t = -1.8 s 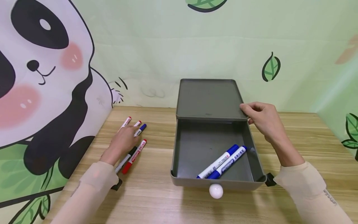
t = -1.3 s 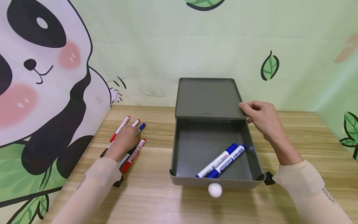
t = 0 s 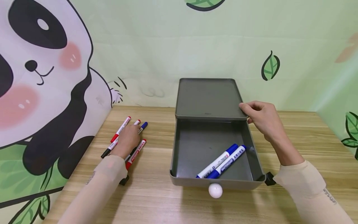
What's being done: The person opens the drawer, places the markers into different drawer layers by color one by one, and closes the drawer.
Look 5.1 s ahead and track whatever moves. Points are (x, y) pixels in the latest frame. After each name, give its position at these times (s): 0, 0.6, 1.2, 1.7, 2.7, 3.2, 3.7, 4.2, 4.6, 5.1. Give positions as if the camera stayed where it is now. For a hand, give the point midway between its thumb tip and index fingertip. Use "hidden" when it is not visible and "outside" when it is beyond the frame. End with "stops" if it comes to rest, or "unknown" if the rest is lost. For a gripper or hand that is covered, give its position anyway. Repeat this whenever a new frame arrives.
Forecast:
blue-capped white marker: (140, 131) (139, 128) (138, 124) (136, 116) (135, 106) (143, 106) (164, 109) (184, 116) (195, 125) (206, 134)
left hand: (140, 130) (139, 127) (139, 123) (139, 116) (137, 106) (144, 106) (164, 110) (183, 117) (196, 122) (207, 131)

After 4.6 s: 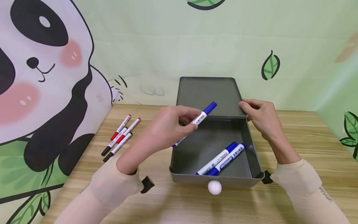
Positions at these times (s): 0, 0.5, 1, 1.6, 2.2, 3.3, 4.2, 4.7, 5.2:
blue-capped white marker: (195, 123) (205, 133) (210, 139) (213, 153) (213, 153) (213, 153) (213, 153) (212, 144) (211, 132)
dark gray drawer with white knob: (215, 151) (215, 151) (215, 151) (215, 151) (215, 151) (215, 151) (214, 151) (213, 143) (213, 135)
left hand: (196, 121) (206, 129) (208, 132) (206, 133) (207, 148) (208, 182) (214, 183) (213, 169) (211, 153)

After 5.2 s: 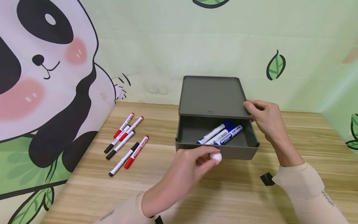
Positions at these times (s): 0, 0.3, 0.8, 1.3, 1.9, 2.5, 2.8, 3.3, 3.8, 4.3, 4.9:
blue-capped white marker: (214, 133) (214, 128) (208, 120) hidden hidden hidden hidden hidden hidden hidden hidden
dark gray drawer with white knob: (216, 135) (216, 131) (215, 127) (214, 124) stops
white drawer with yellow knob: hidden hidden (213, 139) (213, 139) (213, 139) (213, 139) (213, 139) (211, 138) (211, 140) (211, 144) (212, 150)
left hand: (214, 154) (215, 147) (211, 136) (210, 130) (210, 127) (205, 133) (206, 138) (208, 140) (208, 141) (208, 150) (209, 161)

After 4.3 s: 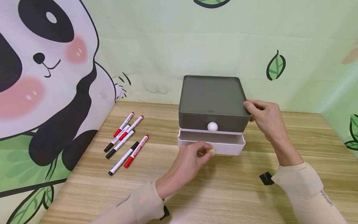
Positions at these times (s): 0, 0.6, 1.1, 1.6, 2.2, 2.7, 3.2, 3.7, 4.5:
white drawer with yellow knob: (211, 143) (212, 149) (212, 155) (213, 161) stops
left hand: (208, 149) (209, 161) (208, 174) (211, 188) (211, 190) (205, 189) (189, 180) (167, 166) (138, 147)

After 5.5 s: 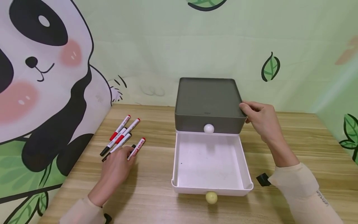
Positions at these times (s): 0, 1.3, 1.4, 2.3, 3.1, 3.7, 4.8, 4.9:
red-capped white marker: (134, 154) (135, 152) (135, 152) (134, 142) (124, 132) (126, 132) (153, 144) (158, 146)
left hand: (136, 150) (134, 152) (134, 152) (136, 140) (128, 129) (130, 130) (154, 143) (159, 145)

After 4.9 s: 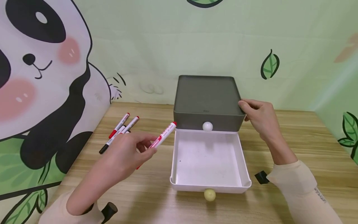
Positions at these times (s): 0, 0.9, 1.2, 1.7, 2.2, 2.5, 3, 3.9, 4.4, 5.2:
red-capped white marker: (157, 144) (203, 157) (208, 157) (210, 158) (210, 170) stops
left hand: (158, 143) (196, 159) (202, 159) (205, 159) (199, 153) (191, 149) (176, 140) (138, 129) (127, 126) (128, 121)

